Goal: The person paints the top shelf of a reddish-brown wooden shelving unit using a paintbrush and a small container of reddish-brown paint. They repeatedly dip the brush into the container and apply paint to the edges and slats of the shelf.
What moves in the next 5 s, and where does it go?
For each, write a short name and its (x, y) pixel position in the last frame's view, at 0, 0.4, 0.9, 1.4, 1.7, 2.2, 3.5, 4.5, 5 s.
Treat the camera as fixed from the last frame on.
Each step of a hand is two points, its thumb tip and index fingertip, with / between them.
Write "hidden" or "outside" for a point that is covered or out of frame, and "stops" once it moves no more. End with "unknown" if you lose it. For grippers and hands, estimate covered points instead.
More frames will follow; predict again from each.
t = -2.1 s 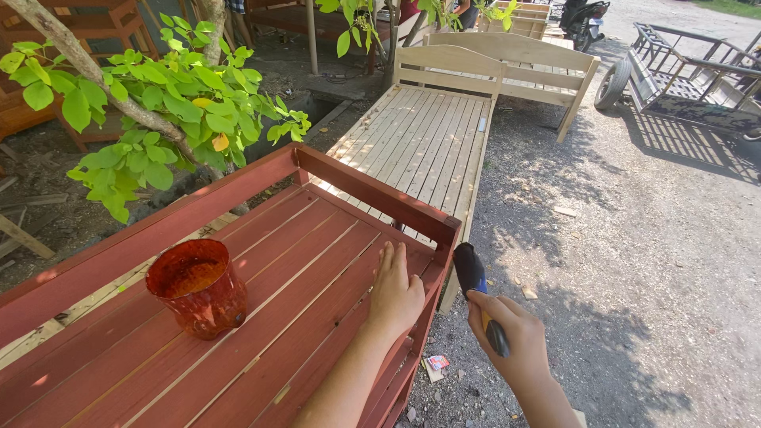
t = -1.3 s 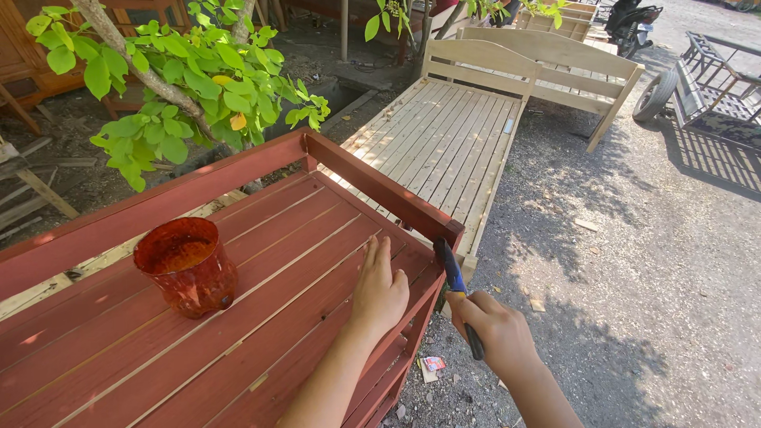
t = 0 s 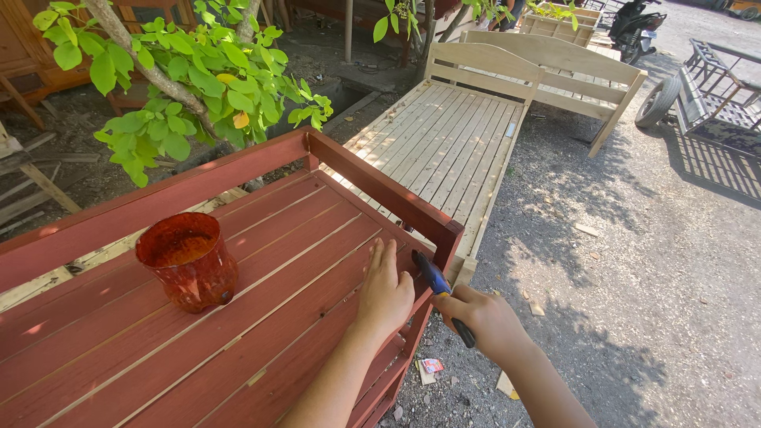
blue, yellow and black paintbrush: (442, 295) (476, 295) (471, 263) (383, 296) (251, 338) (25, 413) (117, 233) outside outside
red-stained plastic paint container: (188, 263) (188, 263) (188, 263) (188, 263) (188, 263) (188, 263) (147, 341) (78, 374) (78, 374)
left hand: (404, 272)/(389, 240) (399, 268)/(384, 237) (390, 271)/(376, 239) (306, 320)/(279, 287) (182, 406)/(120, 375) outside (177, 369)/(118, 315) outside outside
right hand: (449, 318)/(435, 302) (475, 319)/(466, 303) (466, 282)/(463, 268) (383, 309)/(388, 283) (251, 350)/(260, 324) outside/(15, 407) (123, 241)/(112, 240) outside outside

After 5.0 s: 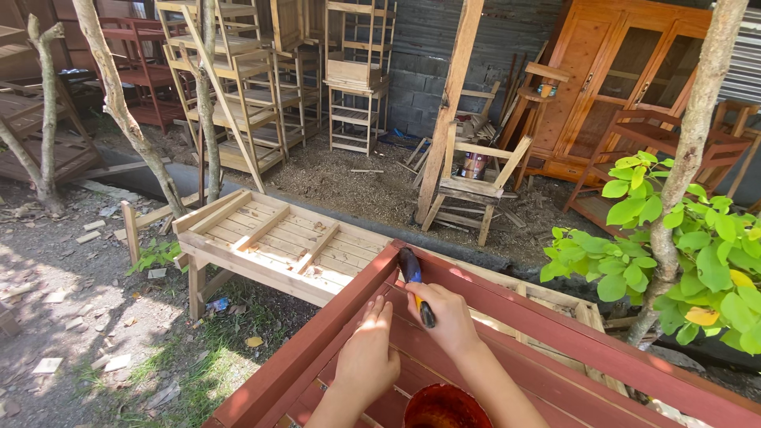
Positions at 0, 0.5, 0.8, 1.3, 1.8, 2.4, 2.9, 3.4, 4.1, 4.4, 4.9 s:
blue, yellow and black paintbrush: (415, 287) (416, 299) (417, 302) (417, 303) (453, 312) (509, 338) (455, 303) (642, 404) outside outside outside
left hand: (384, 350)/(383, 303) (381, 344)/(381, 296) (380, 343)/(380, 295) (375, 342)/(377, 296) (379, 340)/(381, 294) (392, 336)/(392, 298) (397, 328)/(398, 293) (483, 337)/(484, 306) outside/(666, 416) outside/(667, 421) outside/(633, 407)
right hand: (411, 297)/(410, 287) (413, 310)/(412, 299) (414, 314)/(410, 301) (413, 317)/(411, 305) (447, 325)/(444, 310) (504, 351)/(502, 334) (451, 317)/(448, 301) (641, 426)/(640, 400) outside outside outside

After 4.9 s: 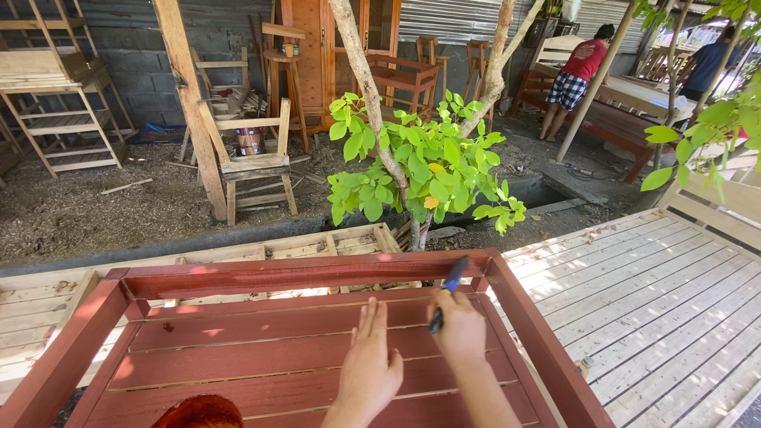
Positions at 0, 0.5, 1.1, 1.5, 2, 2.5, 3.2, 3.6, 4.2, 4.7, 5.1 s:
blue, yellow and black paintbrush: (448, 292) (366, 314) (471, 299) (482, 298) (479, 305) (482, 303) (460, 313) (438, 305) (351, 328) (461, 306) (412, 305)
left hand: (389, 351)/(377, 301) (332, 365)/(313, 319) (411, 350)/(399, 303) (412, 345)/(400, 299) (418, 347)/(406, 300) (411, 346)/(399, 300) (388, 341)/(377, 296) (375, 350)/(362, 304) (337, 338)/(321, 298) (357, 336)/(342, 298) (352, 336)/(336, 297)
right hand: (432, 301)/(435, 291) (360, 332)/(356, 317) (459, 306)/(460, 295) (471, 307)/(472, 296) (468, 316)/(469, 304) (470, 312)/(472, 301) (451, 325)/(451, 312) (428, 315)/(427, 303) (356, 347)/(347, 331) (455, 316)/(454, 303) (401, 316)/(401, 302)

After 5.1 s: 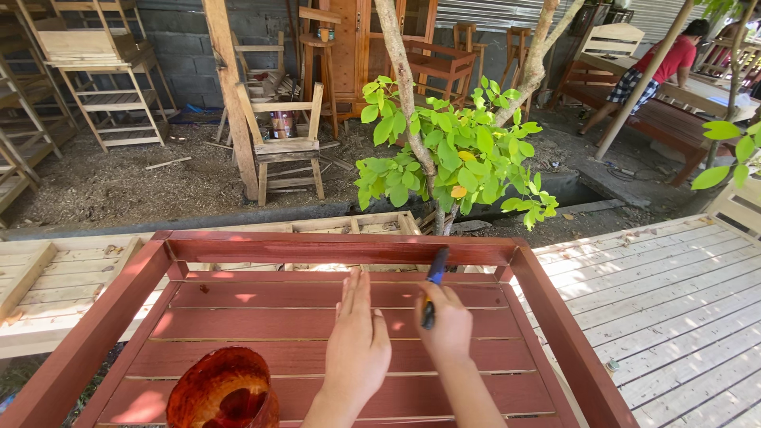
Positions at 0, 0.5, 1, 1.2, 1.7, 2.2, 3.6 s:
blue, yellow and black paintbrush: (434, 287) (329, 283) (254, 281) (227, 282) (201, 282) (282, 285) (318, 277)
left hand: (373, 310)/(360, 272) (272, 298)/(259, 261) (161, 326)/(153, 301) (157, 336)/(149, 308) (167, 352)/(153, 323) (177, 342)/(166, 321) (326, 347)/(303, 321)
right hand: (422, 296)/(423, 283) (318, 297)/(318, 288) (245, 297)/(243, 291) (222, 298)/(217, 292) (207, 298)/(196, 292) (292, 301)/(282, 295) (328, 293)/(317, 287)

